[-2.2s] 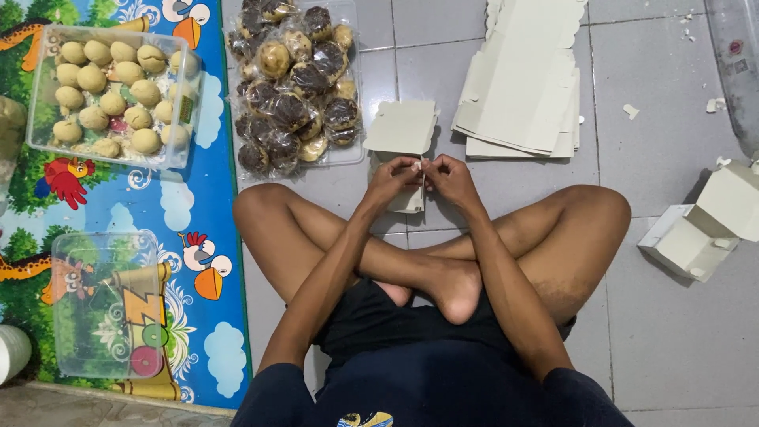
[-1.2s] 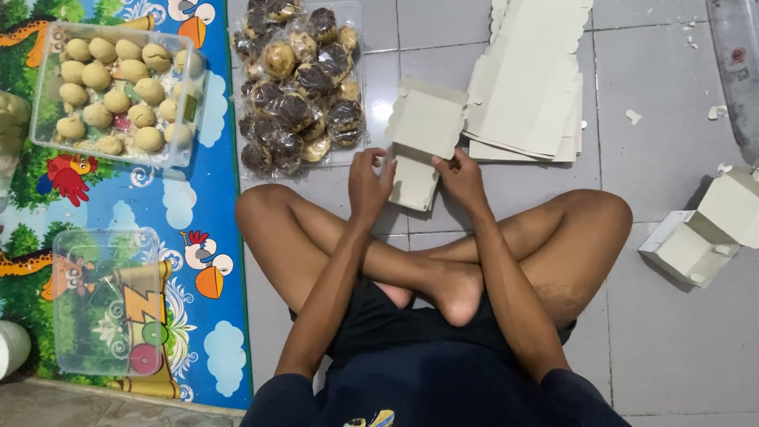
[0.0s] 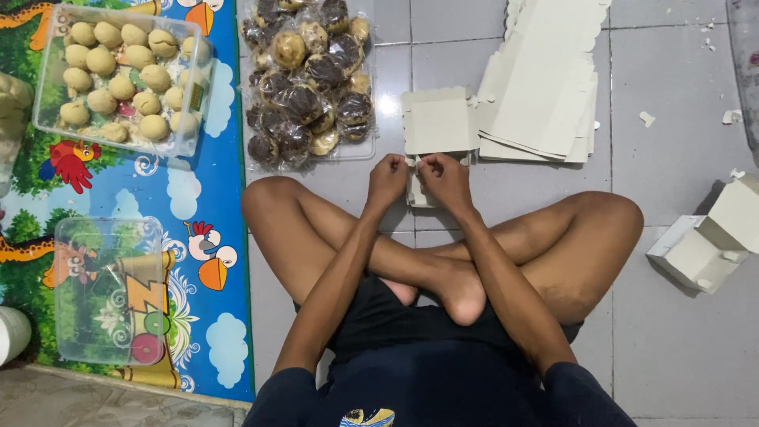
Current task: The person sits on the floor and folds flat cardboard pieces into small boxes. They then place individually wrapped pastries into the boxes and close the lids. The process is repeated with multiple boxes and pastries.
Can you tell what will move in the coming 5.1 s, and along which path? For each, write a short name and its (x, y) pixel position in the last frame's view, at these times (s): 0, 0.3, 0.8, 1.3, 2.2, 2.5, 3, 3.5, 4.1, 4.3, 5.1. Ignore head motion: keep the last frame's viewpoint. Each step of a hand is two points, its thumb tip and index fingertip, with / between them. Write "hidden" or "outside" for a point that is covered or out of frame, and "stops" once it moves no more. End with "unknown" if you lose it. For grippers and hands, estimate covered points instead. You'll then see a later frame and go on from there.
right hand: (419, 167)/(419, 167) (422, 163)/(422, 162) (423, 161)/(421, 157) (421, 162)/(420, 158) (422, 160)/(420, 157) (423, 158)/(417, 161) (417, 165)/(416, 161) (418, 163)/(419, 163) (419, 163)/(421, 163) (429, 156)/(419, 165) (422, 161)/(419, 166)

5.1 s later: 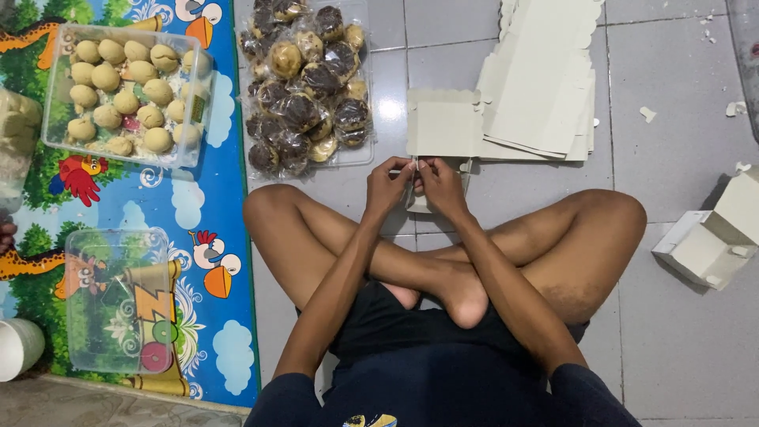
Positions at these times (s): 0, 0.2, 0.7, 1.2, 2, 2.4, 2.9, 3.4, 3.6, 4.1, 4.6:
small white cardboard box with lid: (442, 148) (440, 150) (426, 149) (421, 157) (424, 153) (423, 156) (429, 164) (428, 172) (428, 171) (404, 171) (402, 169)
wrapped chocolate-topped pastry: (299, 111) (299, 111) (299, 111) (297, 117) (381, 159) (426, 182) (426, 182) (421, 186) (423, 187) hidden hidden
left hand: (411, 165)/(412, 162) (416, 168)/(411, 164) (398, 170)/(397, 165) (329, 118)/(307, 99) (429, 202)/(437, 167) (391, 137)/(379, 134) (388, 147)/(398, 126) (384, 150)/(407, 138) (392, 162)/(407, 144) (440, 177)/(434, 168) (426, 170)/(424, 170)
right hand: (419, 164)/(417, 168) (416, 170)/(413, 170) (417, 178)/(414, 161) (453, 160)/(471, 148) (462, 151)/(470, 143) (456, 137)/(460, 132) (465, 145)/(467, 132) (470, 155)/(462, 152) (466, 157)/(457, 157) (440, 169)/(435, 164) (439, 173)/(452, 153)

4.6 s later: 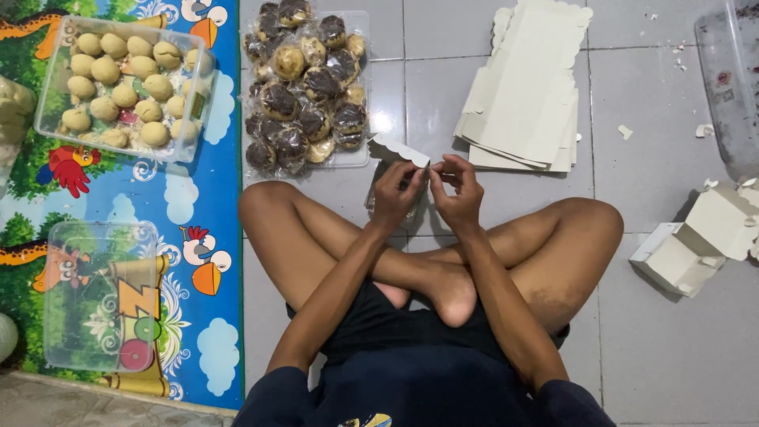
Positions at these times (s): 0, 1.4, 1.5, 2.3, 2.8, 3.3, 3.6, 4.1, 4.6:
right hand: (433, 174)/(446, 155) (432, 174)/(447, 166) (431, 174)/(446, 166) (435, 173)/(451, 165) (435, 173)/(449, 164) (433, 173)/(448, 161) (434, 171)/(440, 169) (434, 169)/(435, 169) (430, 175)/(432, 174)

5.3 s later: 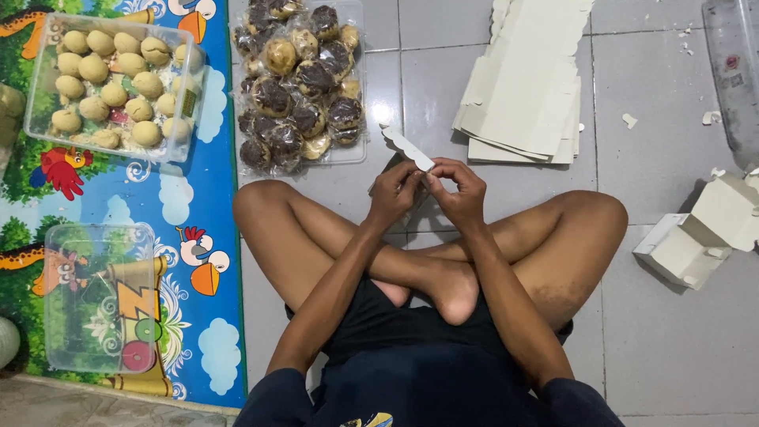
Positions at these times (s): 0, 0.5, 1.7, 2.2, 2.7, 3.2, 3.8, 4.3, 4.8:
small white cardboard box with lid: (404, 168) (407, 166) (409, 167) (411, 170) (406, 176) (416, 173) (419, 150) (421, 147) (405, 149)
wrapped chocolate-topped pastry: hidden hidden hidden hidden (404, 188) (408, 180) (421, 185) (421, 182) (415, 179)
left hand: (422, 167)/(427, 172) (418, 169)/(422, 177) (423, 171)/(424, 176) (419, 172)/(423, 175) (383, 149)/(394, 155) (390, 158)/(398, 160) (348, 147)/(351, 159) (386, 140)/(379, 132) (377, 135)/(376, 137)
right hand: (427, 175)/(432, 174) (432, 172)/(434, 173) (428, 175)/(430, 173) (422, 185)/(436, 169) (429, 177)/(432, 160) (447, 158)/(447, 146) (460, 133)/(460, 133) (391, 218)/(390, 194) (400, 208)/(388, 203)

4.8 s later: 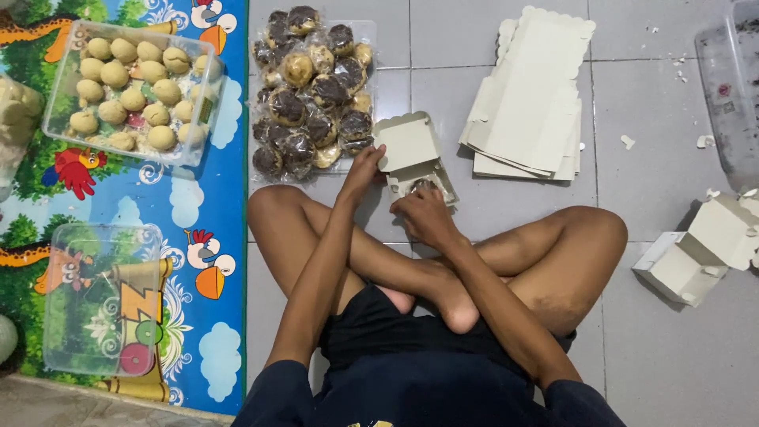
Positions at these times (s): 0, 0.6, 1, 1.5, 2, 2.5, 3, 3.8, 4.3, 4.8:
small white cardboard box with lid: (414, 160) (445, 166) (450, 164) (451, 163) (449, 164) (450, 164) (450, 166) (440, 178) (431, 189) (421, 208)
wrapped chocolate-topped pastry: (422, 189) (443, 187) hidden hidden hidden hidden hidden hidden (453, 189) (439, 188)
left hand: (386, 146)/(385, 148) (414, 183)/(425, 157) (423, 184)/(426, 181) (420, 178)/(422, 177) (420, 179)/(420, 178) (421, 180)/(421, 181) (427, 183)/(426, 185) (432, 198)/(432, 197) (411, 219)/(430, 196) (415, 256)/(417, 245)
right hand: (406, 216)/(395, 211) (420, 185)/(429, 182) (439, 178)/(435, 173) (432, 180)/(433, 174) (428, 182)/(427, 176) (433, 183)/(430, 177) (431, 185)/(434, 184) (440, 181)/(438, 180) (423, 213)/(423, 212) (432, 232)/(429, 229)

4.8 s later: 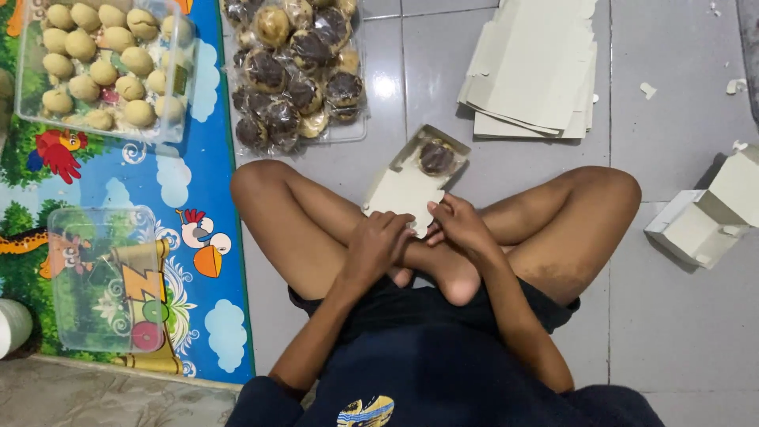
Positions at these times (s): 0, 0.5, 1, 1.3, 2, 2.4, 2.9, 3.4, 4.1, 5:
small white cardboard box with lid: (416, 180) (402, 125) (401, 123) (397, 122) (398, 122) (400, 121) (399, 122) (400, 122) (401, 127) (439, 134)
wrapped chocolate-topped pastry: (435, 157) (400, 95) (399, 94) (398, 96) (400, 96) (401, 96) (401, 97) (400, 98) (403, 104) (414, 145)
left hand: (412, 231)/(414, 220) (424, 177)/(419, 168) (425, 177)/(417, 168) (425, 176)/(417, 167) (426, 176)/(426, 161) (428, 176)/(425, 158) (423, 172)/(424, 164) (428, 174)/(421, 165) (427, 175)/(421, 169) (432, 99)/(440, 87)
right hand: (429, 204)/(427, 200) (437, 181)/(436, 180) (437, 173)/(436, 173) (434, 172)/(432, 173) (435, 171)/(432, 172) (439, 173)/(436, 170) (435, 173)/(431, 170) (436, 173)/(432, 171) (434, 170)/(433, 169) (475, 169)/(461, 126)

